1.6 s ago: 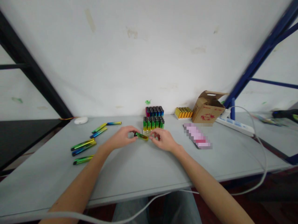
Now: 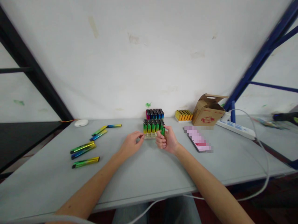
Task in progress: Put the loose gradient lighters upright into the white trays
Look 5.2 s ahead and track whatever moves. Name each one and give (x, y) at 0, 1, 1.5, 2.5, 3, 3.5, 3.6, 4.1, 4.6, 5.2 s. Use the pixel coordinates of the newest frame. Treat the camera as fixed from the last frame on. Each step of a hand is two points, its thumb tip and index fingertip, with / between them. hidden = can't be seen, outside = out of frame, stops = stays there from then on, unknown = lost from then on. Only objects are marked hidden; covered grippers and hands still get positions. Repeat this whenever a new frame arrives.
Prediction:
green-yellow gradient lighter: (86, 162) (86, 162) (86, 162) (86, 162) (86, 162) (86, 162) (93, 158) (126, 142) (146, 135) (147, 135)
left hand: (144, 137)/(146, 137) (143, 139)/(145, 136) (143, 140)/(145, 136) (143, 140)/(145, 136) (143, 141)/(145, 136) (119, 156)/(122, 144) (103, 160)/(106, 152) (131, 142)/(133, 139) (149, 138)/(146, 130) (148, 135)/(148, 132)
right hand: (162, 124)/(164, 137) (160, 126)/(162, 134) (162, 125)/(160, 130) (159, 131)/(159, 128) (160, 130)/(159, 126) (160, 130)/(158, 123) (160, 131)/(158, 122) (160, 131)/(158, 125) (150, 139)/(147, 137) (149, 141)/(148, 134)

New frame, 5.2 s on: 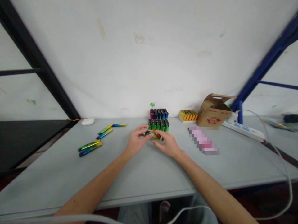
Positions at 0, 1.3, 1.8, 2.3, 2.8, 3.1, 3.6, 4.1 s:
green-yellow gradient lighter: (153, 134) (166, 132) (166, 131) (164, 135) stops
left hand: (153, 134)/(153, 132) (147, 138)/(149, 134) (148, 141)/(148, 134) stops
right hand: (153, 141)/(153, 133) (165, 123)/(166, 135) (169, 122)/(165, 131) (165, 123)/(162, 131) (166, 124)/(167, 135) (165, 125)/(167, 135) (164, 127)/(165, 134) (163, 127)/(164, 134)

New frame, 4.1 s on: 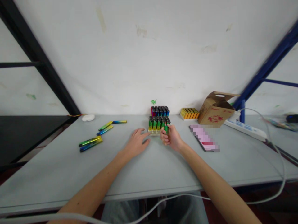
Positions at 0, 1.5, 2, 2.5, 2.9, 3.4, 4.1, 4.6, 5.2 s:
green-yellow gradient lighter: (90, 141) (90, 141) (90, 141) (90, 141) (91, 141) (94, 140) (152, 131) (152, 131) (167, 126)
left hand: (148, 140)/(151, 134) (148, 140)/(152, 134) (147, 140)/(149, 132) (129, 136)/(129, 128) (93, 141)/(92, 138) (98, 139)/(97, 136) (154, 132)/(153, 121) (151, 131)/(149, 122) (146, 132)/(148, 131)
right hand: (165, 125)/(165, 132) (159, 130)/(160, 127) (162, 127)/(160, 122) (163, 128)/(162, 117) (164, 127)/(164, 120) (165, 127)/(165, 120) (158, 134)/(155, 129) (153, 138)/(153, 133) (163, 126)/(162, 129)

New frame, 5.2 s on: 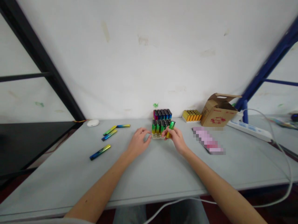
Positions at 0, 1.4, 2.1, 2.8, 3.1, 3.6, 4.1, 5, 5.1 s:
left hand: (150, 136)/(152, 134) (153, 143)/(155, 137) stops
right hand: (167, 129)/(166, 132) (171, 124)/(169, 133) (170, 124)/(167, 133) (171, 124)/(172, 135) (169, 126)/(171, 135) (168, 128)/(170, 135) (170, 128)/(167, 128) (166, 130)/(165, 126) (165, 133)/(163, 129)

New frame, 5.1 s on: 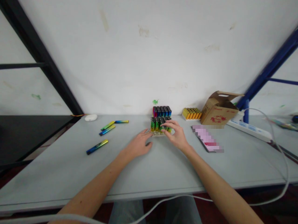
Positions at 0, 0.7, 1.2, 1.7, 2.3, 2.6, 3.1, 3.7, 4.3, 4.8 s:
green-yellow gradient lighter: (108, 126) (108, 126) (108, 126) (108, 126) (108, 126) (108, 126) (113, 125) (124, 127) (150, 121) (161, 129)
blue-yellow gradient lighter: (108, 130) (108, 130) (108, 130) (108, 130) (108, 130) (108, 130) (115, 129) (121, 131) (117, 135) (117, 135)
left hand: (150, 143)/(156, 134) (153, 142)/(155, 136) (155, 142)/(155, 137) (155, 143)/(154, 136) (127, 124)/(124, 120) (112, 125)/(109, 121) (114, 126)/(113, 124) (120, 127)/(122, 123) (140, 121)/(138, 118) (156, 135)/(153, 130)
right hand: (163, 130)/(162, 126) (163, 128)/(160, 125) (162, 127)/(158, 125) (162, 127)/(160, 121) (168, 126)/(169, 118) (168, 126)/(169, 119) (169, 126)/(169, 119) (168, 127)/(169, 119) (162, 133)/(158, 132) (162, 129)/(160, 128)

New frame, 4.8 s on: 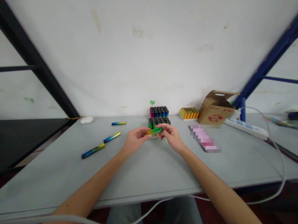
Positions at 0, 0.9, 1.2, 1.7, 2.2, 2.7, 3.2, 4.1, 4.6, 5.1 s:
green-yellow gradient lighter: (155, 131) (168, 128) (168, 129) (167, 130) (165, 131) (162, 133) (161, 133) (161, 130) (155, 129) (155, 128)
left hand: (152, 136)/(150, 131) (152, 134)/(152, 138) (149, 135)/(150, 138) (144, 139)/(143, 131) (145, 140)/(143, 134) stops
right hand: (159, 130)/(157, 129) (166, 122)/(164, 126) (168, 121)/(169, 132) (166, 122)/(168, 132) (164, 127)/(165, 133) (162, 125)/(160, 135) (159, 130)/(158, 131) (155, 131)/(158, 125) (151, 133)/(152, 130) (153, 128)/(150, 124)

